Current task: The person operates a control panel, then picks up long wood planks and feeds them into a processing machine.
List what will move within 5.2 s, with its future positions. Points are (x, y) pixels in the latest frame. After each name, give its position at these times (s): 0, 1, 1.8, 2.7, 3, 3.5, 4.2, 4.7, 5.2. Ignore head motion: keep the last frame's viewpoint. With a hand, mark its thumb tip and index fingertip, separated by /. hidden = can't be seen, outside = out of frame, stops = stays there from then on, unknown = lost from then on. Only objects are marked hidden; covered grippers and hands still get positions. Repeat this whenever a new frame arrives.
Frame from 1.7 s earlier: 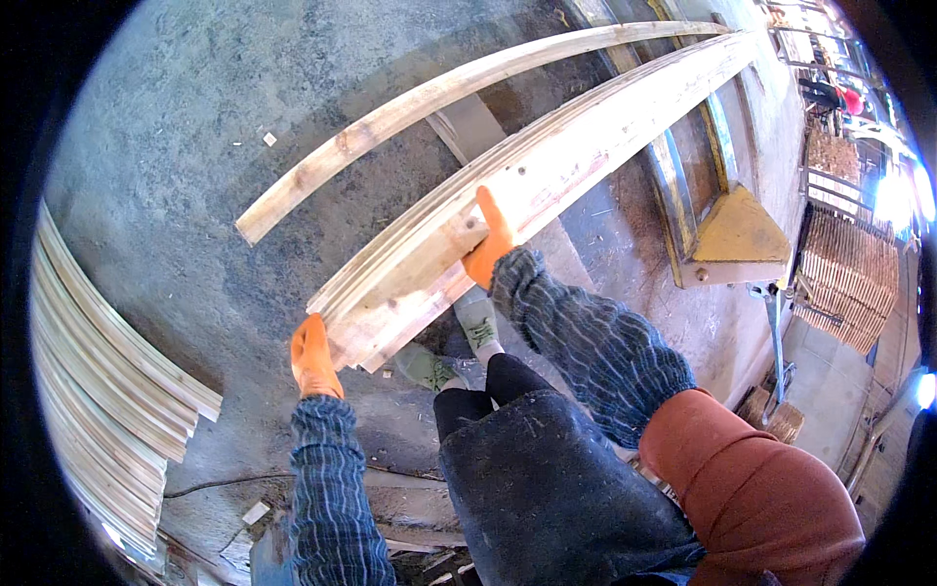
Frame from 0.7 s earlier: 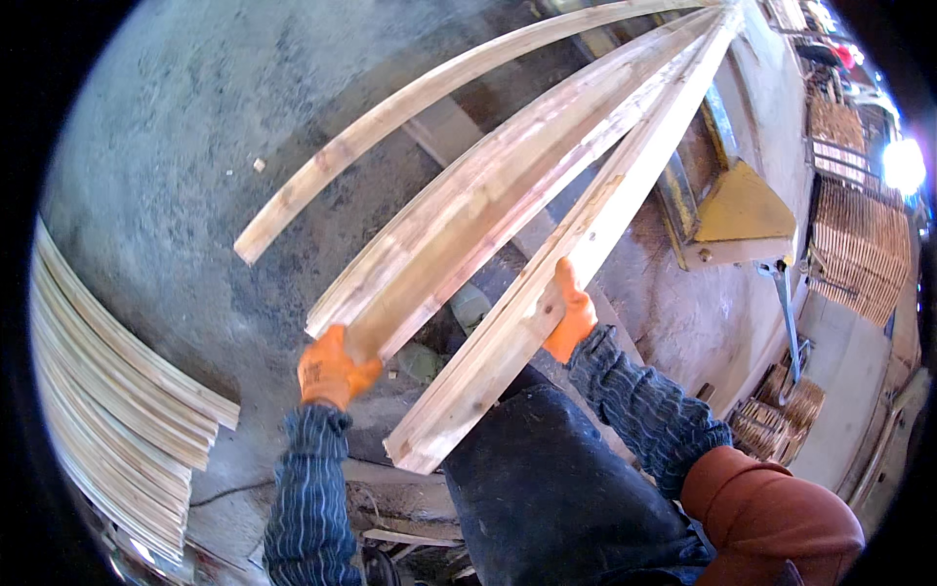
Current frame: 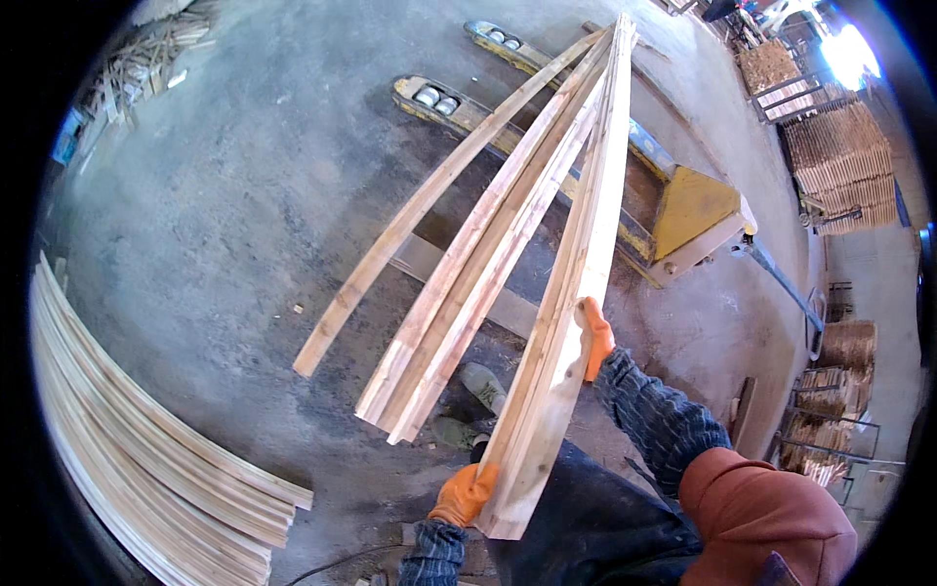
bundle of long wood planks: (574, 286) (712, 278) (699, 523) (703, 544) (721, 566) (715, 555) (690, 544) outside outside
left hand: (497, 470)/(489, 470) (694, 575)/(659, 574) outside (714, 571)/(689, 585) outside outside outside (694, 582)/outside outside
right hand: (586, 301)/(557, 307) (690, 254)/(654, 270) (777, 262)/(735, 254) (730, 494)/(699, 505) (752, 528)/(747, 545) (737, 509)/(722, 542) (723, 532)/(715, 564) (704, 559)/outside (770, 439)/(754, 411)

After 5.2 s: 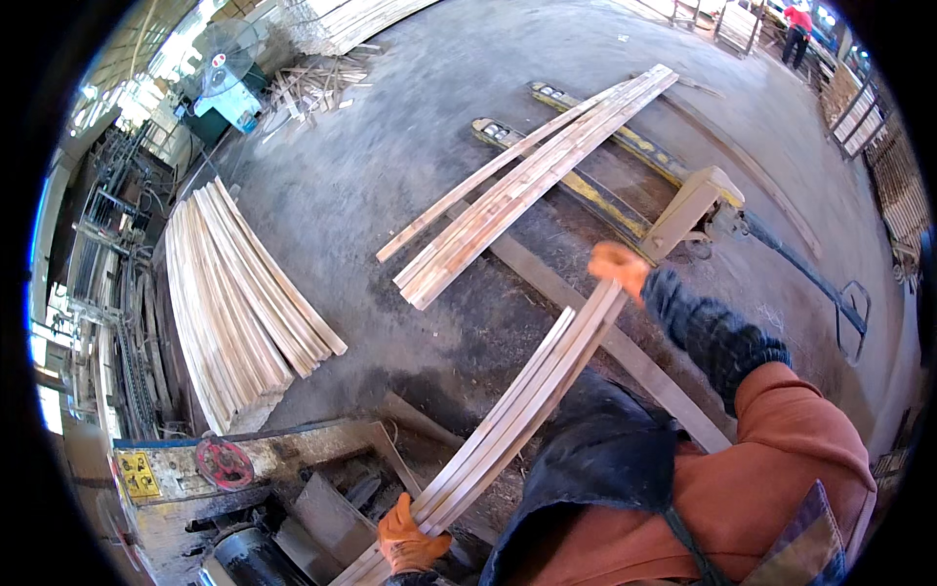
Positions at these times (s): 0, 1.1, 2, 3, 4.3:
bundle of long wood planks: (534, 179) (534, 179) (490, 256) (527, 258) (533, 312)
left hand: (449, 535)/(404, 498) (459, 401)/(455, 401) (401, 298)/(405, 303) (414, 324)/(416, 329) (425, 446)/(393, 417)
right hand: (589, 265)/(590, 255) (540, 215)/(544, 227) (472, 253)/(473, 261) (517, 213)/(512, 220) (581, 195)/(570, 210)

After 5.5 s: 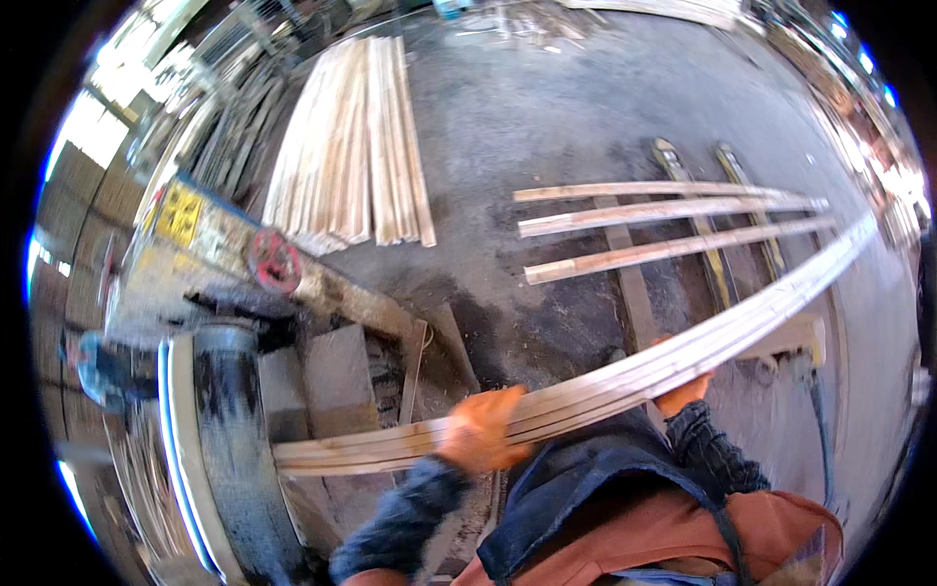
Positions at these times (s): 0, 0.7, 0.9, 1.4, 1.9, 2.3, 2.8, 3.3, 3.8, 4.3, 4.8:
bundle of long wood planks: (615, 388) (619, 393) (602, 392) (581, 392) (570, 383) (531, 393) (498, 398) hidden hidden hidden hidden
long pale wood plank: (681, 208) (681, 208) (681, 208) (681, 208) (681, 208) (681, 208) (681, 208) (681, 208) (681, 208) (681, 208) (609, 244)
long knotty wood plank: (659, 188) (659, 188) (659, 188) (659, 188) (659, 188) (659, 188) (659, 188) (659, 188) (659, 188) (659, 188) (588, 194)
left hand: (526, 448)/(518, 392) (477, 459)/(483, 401) (495, 452)/(492, 396) (494, 442)/(487, 396) (544, 426)/(537, 367) (532, 425)/(527, 364) (517, 424)/(505, 365) (586, 329)/(574, 292) (579, 263)/(565, 258) (563, 229)/(555, 223) (559, 201)/(551, 195)
right hand: (674, 346)/(644, 353) (690, 384)/(675, 334) (648, 392)/(625, 344) (621, 406)/(601, 354) (657, 371)/(638, 318) (673, 363)/(674, 303) (636, 378)/(638, 317) (672, 306)/(676, 286) (680, 223)/(678, 226) (619, 238)/(616, 239) (601, 219)/(601, 228)

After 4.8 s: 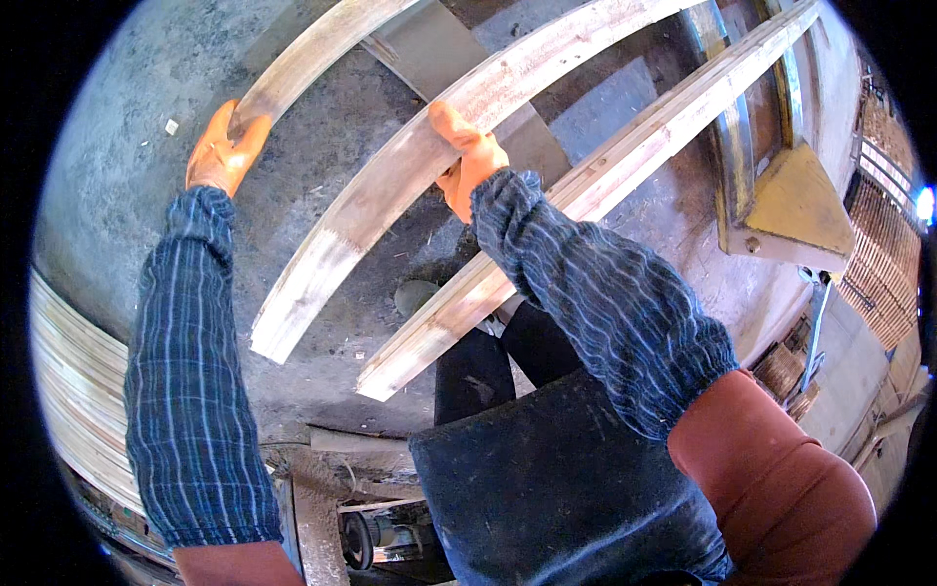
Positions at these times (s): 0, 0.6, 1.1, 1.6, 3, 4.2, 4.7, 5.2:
long pale wood plank: (476, 103) (569, 108) (702, 116) (850, 239) outside outside outside outside
long knotty wood plank: (351, 18) (536, 99) (663, 107) (783, 181) (704, 551) (598, 562) outside outside
left hand: (278, 120)/(249, 105) (366, 235)/(377, 233) (440, 333)/(443, 326) (660, 544)/(624, 445) outside outside outside outside
right hand: (451, 108)/(453, 112) (481, 171)/(489, 195) (728, 88)/(676, 87) (770, 383)/(711, 348) (882, 456)/(885, 436) outside/(662, 571) outside (672, 585)/outside

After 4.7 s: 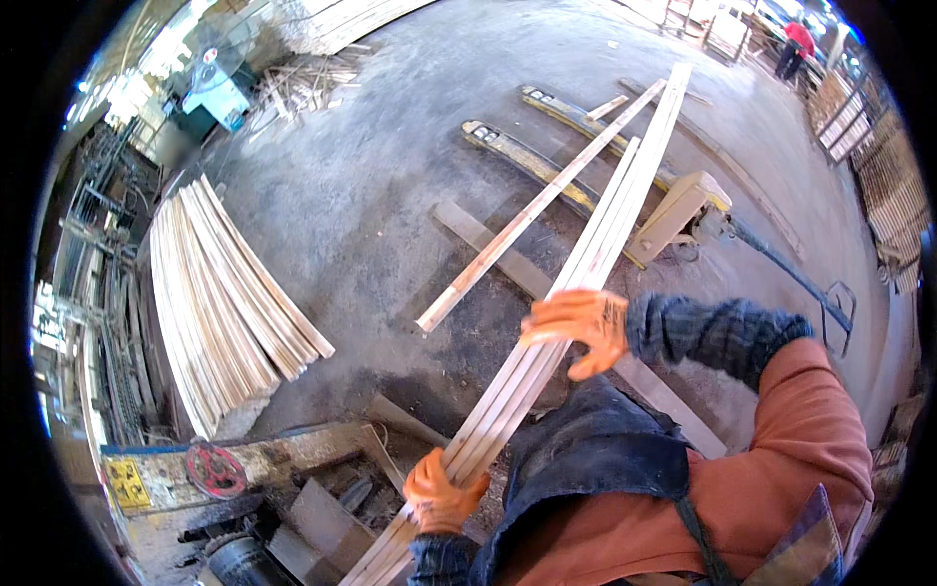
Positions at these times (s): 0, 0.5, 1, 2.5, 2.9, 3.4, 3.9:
long pale wood plank: (545, 359) (549, 362) (547, 377) (502, 412) hidden hidden hidden
long knotty wood plank: (527, 355) (529, 360) (485, 429) hidden hidden hidden hidden
left hand: (482, 478)/(442, 453) (472, 495)/(438, 466) (482, 483)/(447, 451) (447, 462)/(430, 459) (492, 407)/(483, 410) (523, 208)/(516, 207) (611, 212)/(600, 214)
right hand: (579, 372)/(530, 340) (577, 347)/(515, 337) (614, 305)/(571, 274) (668, 156)/(663, 136) (625, 117)/(617, 104) (644, 116)/(647, 116) (602, 132)/(607, 126)

